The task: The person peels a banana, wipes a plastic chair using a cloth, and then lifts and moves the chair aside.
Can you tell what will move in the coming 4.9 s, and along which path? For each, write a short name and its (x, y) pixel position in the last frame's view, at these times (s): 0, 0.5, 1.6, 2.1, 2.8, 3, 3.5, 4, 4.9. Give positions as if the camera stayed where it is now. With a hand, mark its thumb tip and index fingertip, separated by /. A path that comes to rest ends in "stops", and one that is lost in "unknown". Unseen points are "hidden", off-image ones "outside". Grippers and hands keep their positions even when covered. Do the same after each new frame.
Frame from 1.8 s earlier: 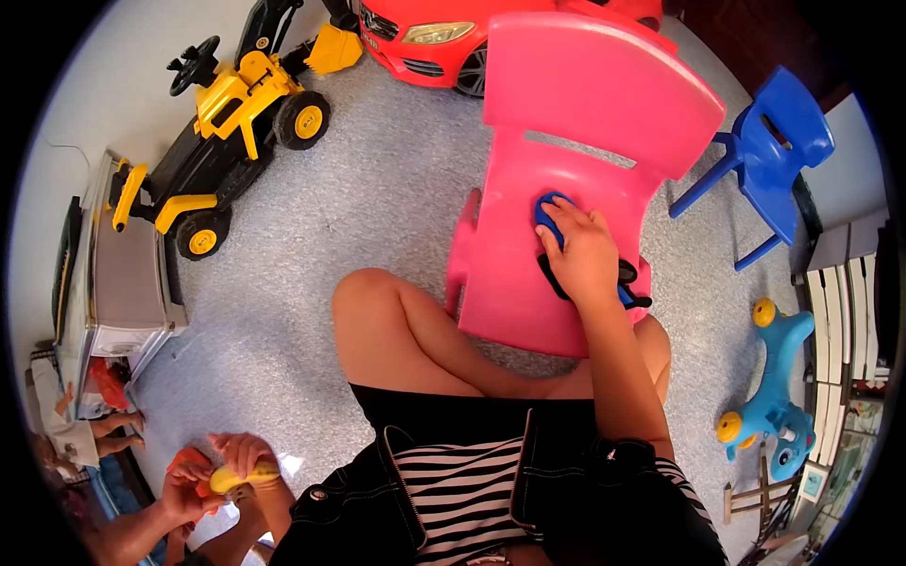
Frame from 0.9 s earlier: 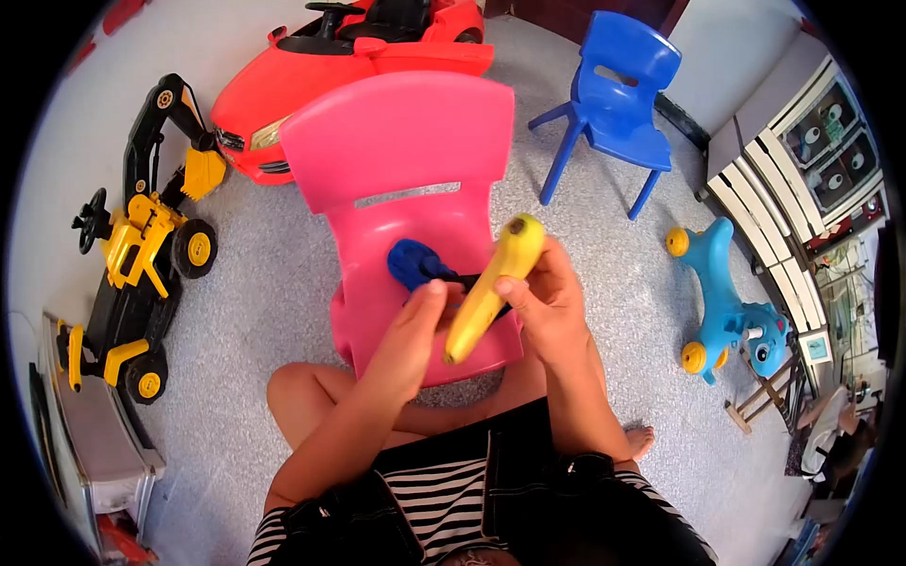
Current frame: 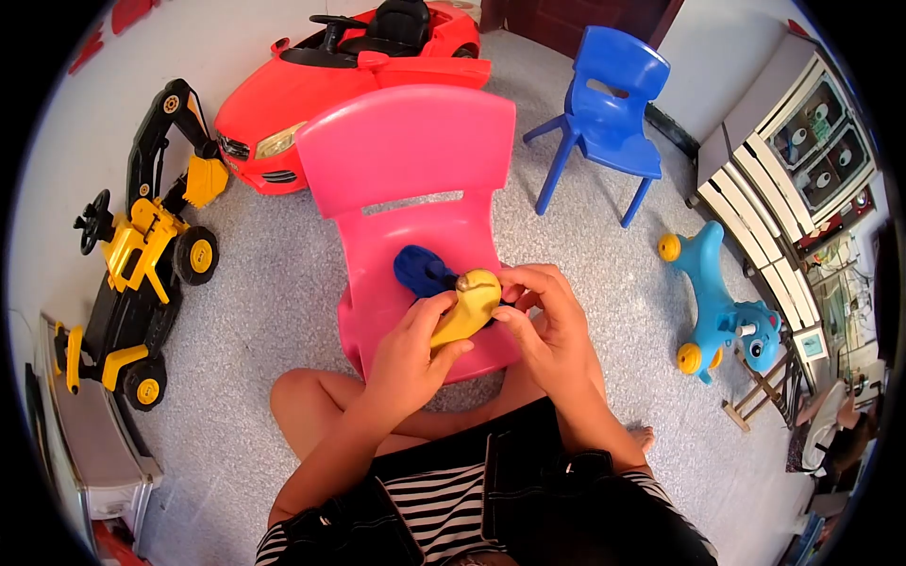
banana: (467, 308) (461, 324) (464, 321) (486, 352) (466, 319) (463, 319) (453, 275) (438, 271) (431, 312)
left hand: (469, 343)/(454, 296) (452, 350)/(448, 307) (453, 357)/(463, 305) (458, 387)/(469, 343) (453, 375)/(463, 313) (444, 374)/(456, 317) (434, 318)/(453, 285) (413, 295)/(453, 279) (390, 299)/(457, 291)
right hand: (494, 309)/(502, 274) (492, 310)/(485, 284) (562, 273)/(536, 253) (505, 300)/(498, 316) (505, 262)/(478, 269) (501, 271)/(474, 272) (503, 262)/(502, 257) (445, 403)/(451, 373) (501, 283)/(490, 274)

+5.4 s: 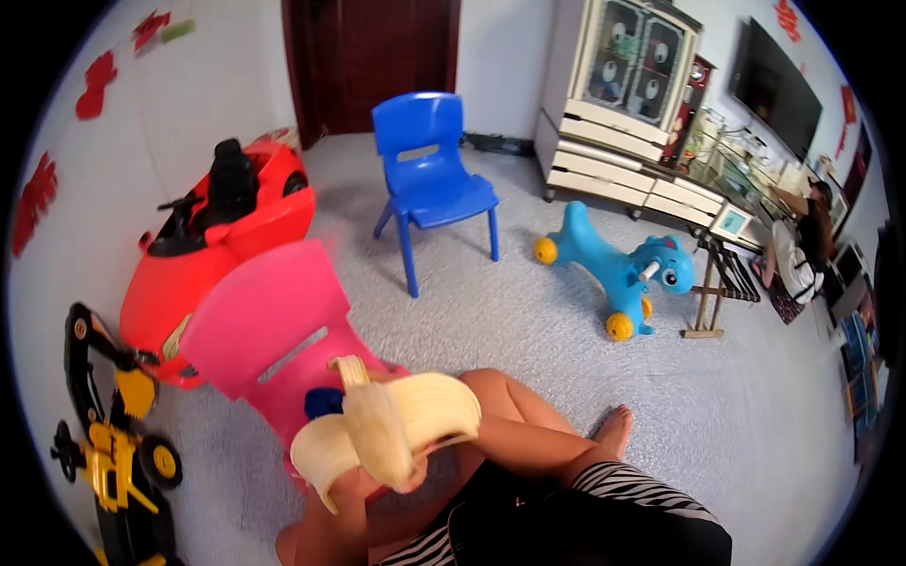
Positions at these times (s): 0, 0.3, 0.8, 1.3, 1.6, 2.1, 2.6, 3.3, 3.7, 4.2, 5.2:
banana: (379, 432) (420, 415) (410, 407) (385, 374) (397, 391) (398, 411) (371, 380) (339, 320) (351, 322) (365, 327) (356, 314)
left hand: (299, 427)/(364, 397) (324, 395)/(383, 378) (324, 394)/(373, 387) (326, 384)/(373, 375) (342, 380)/(388, 372) (353, 399)/(398, 398) (325, 364)/(367, 357) (313, 328)/(357, 312) (324, 327)/(373, 325) (367, 351)/(390, 333) (365, 333)/(377, 320)
right hand: (393, 394)/(369, 410) (367, 419)/(352, 432) (339, 442)/(331, 453) (345, 450)/(340, 458) (347, 450)/(344, 457) (321, 445)/(319, 449) (279, 442)/(279, 443) (278, 442)/(282, 440) stops

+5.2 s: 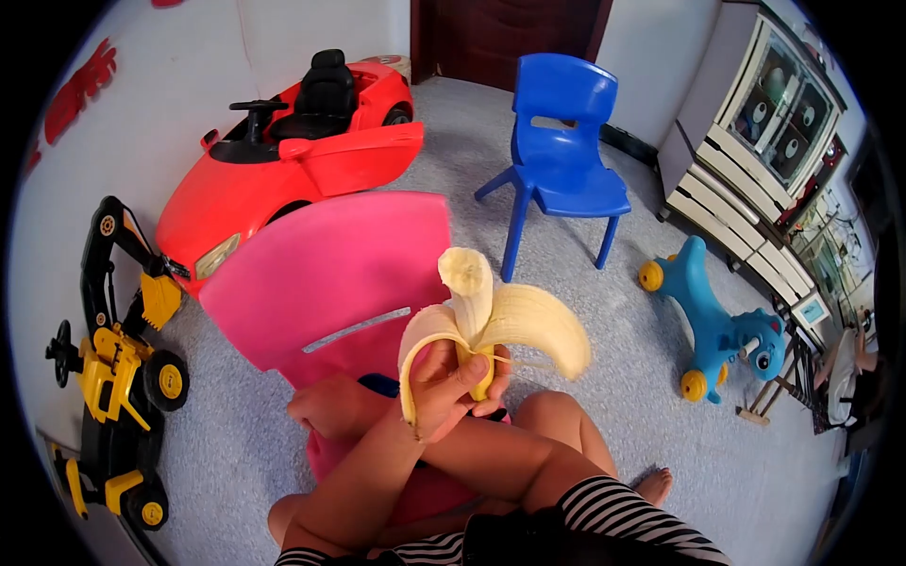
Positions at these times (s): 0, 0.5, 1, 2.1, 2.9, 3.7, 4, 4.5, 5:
banana: (474, 323) (463, 326) (341, 370) (334, 439) (340, 485) (333, 478) (308, 509) outside outside
blue and black cloth: (382, 386) (382, 386) (382, 386) (382, 386) (382, 386) (382, 386) (382, 386) (397, 422) (376, 384)
left hand: (483, 356)/(497, 336) (492, 364)/(488, 356) (397, 395)/(393, 381) (365, 485)/(347, 421) (362, 509)/(328, 454) (335, 461)/(288, 421) (312, 499)/(266, 468) outside/(364, 518) outside/(396, 565)
right hand: (310, 421)/(318, 419) (308, 424)/(317, 418) (301, 399)/(291, 382) (479, 486)/(446, 481) (425, 459)/(417, 421) outside (421, 505)/(406, 495) (375, 423)/(364, 391) (371, 386)/(356, 357)

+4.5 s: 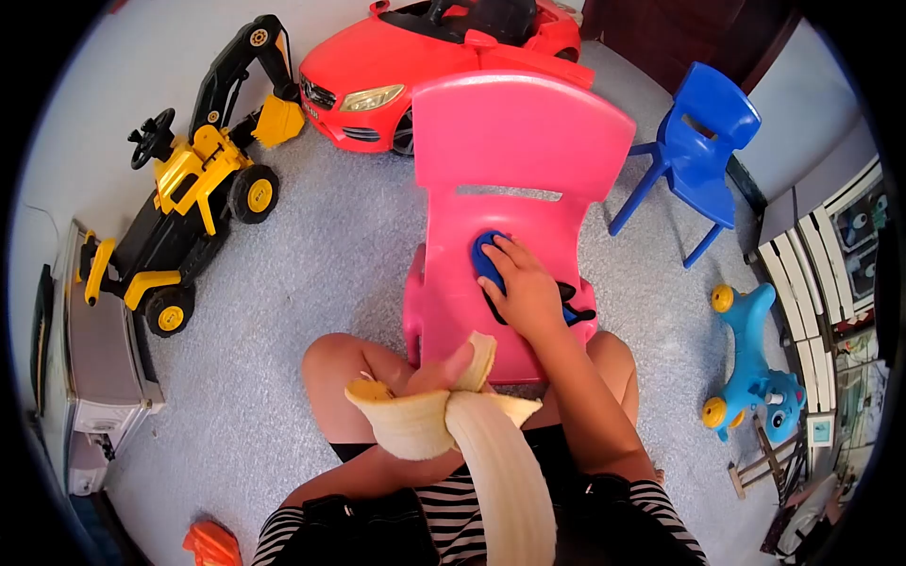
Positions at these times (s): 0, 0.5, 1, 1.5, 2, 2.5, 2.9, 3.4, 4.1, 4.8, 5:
banana: (467, 424) (457, 462) (425, 434) (386, 429) (371, 400) (349, 401) (353, 400) (353, 384) (355, 396) (389, 354) (442, 359)
blue and black cloth: (517, 280) (516, 240) (526, 338) (510, 289) (556, 259) (524, 281) (491, 310) (519, 249) (518, 246) (554, 294) (499, 290)
left hand: (463, 379)/(469, 343) (435, 401)/(484, 399) (401, 392)/(468, 397) (381, 380)/(418, 417) (391, 400)/(404, 337) (342, 350)/(378, 354) (381, 393)/(353, 331) (401, 402)/(356, 302) (400, 397)/(372, 313) (398, 385)/(381, 305) (446, 397)/(438, 314)
right hand: (484, 281)/(489, 248) (497, 247)/(499, 215) (513, 353)/(492, 328) (496, 309)/(479, 282) (541, 268)/(535, 241) (515, 278)/(505, 252) (481, 334)/(451, 315) (495, 255)/(487, 226) (501, 245)/(495, 219) (542, 276)/(530, 255) (483, 303)/(468, 280)

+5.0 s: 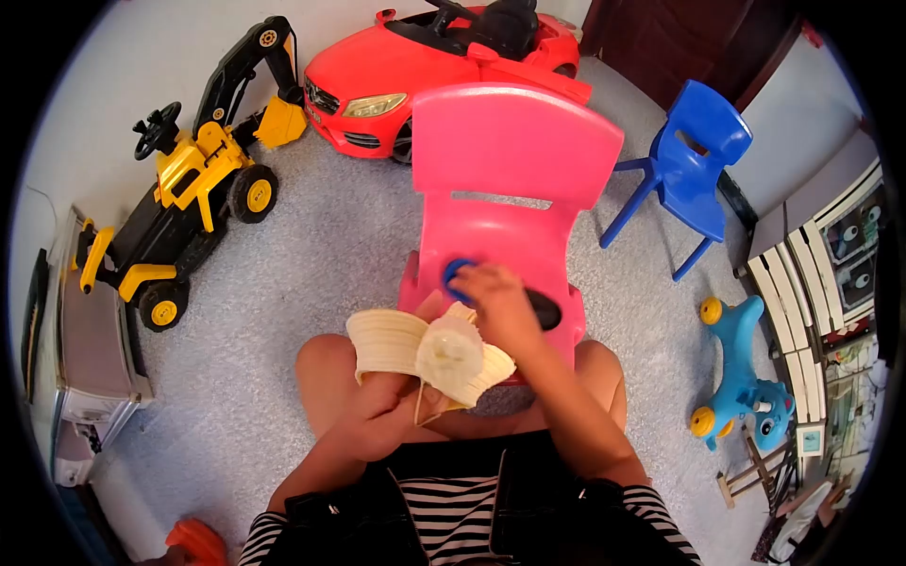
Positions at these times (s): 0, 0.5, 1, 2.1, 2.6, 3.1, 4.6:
banana: (439, 354) (444, 385) (453, 378) (474, 502) (464, 402) (398, 340) (403, 284)
blue and black cloth: (493, 294) (543, 296) (522, 348) (531, 271) (533, 325) (495, 327) (530, 339)
left hand: (442, 391)/(436, 311) (430, 419)/(430, 356) (435, 410)/(431, 353) (433, 537)/(468, 478) (453, 437)/(468, 384) (406, 375)/(402, 321) (406, 317)/(400, 266)
right hand: (476, 307)/(463, 284) (531, 291)/(517, 268) (511, 354)/(490, 336) (511, 266)/(497, 246) (528, 321)/(511, 305) (473, 340)/(453, 321) (518, 342)/(498, 325)

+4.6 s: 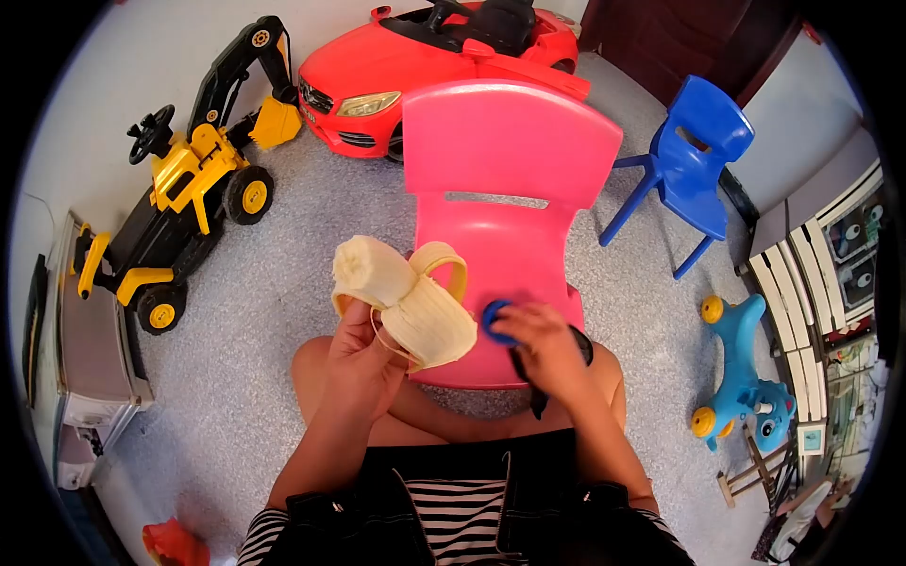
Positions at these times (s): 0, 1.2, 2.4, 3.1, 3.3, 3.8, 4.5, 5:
banana: (394, 290) (361, 323) (373, 326) (385, 322) (403, 323) (444, 323) (442, 299) (434, 341)
blue and black cloth: (527, 342) (489, 326) (511, 270) (526, 271) (489, 308) (525, 272) (517, 311) (517, 311)
left hand: (397, 324)/(390, 272) (358, 337)/(364, 300) (376, 350)/(380, 313) (392, 349)/(392, 310) (399, 345)/(409, 314) (435, 353)/(444, 312) (437, 322)/(448, 290) (442, 356)/(446, 336)
right hand: (514, 346)/(493, 329) (471, 337)/(447, 319) (496, 268)/(480, 249) (507, 268)/(493, 249) (470, 313)/(451, 292) (505, 271)/(492, 252) (476, 387)/(471, 363) (512, 369)/(500, 351)

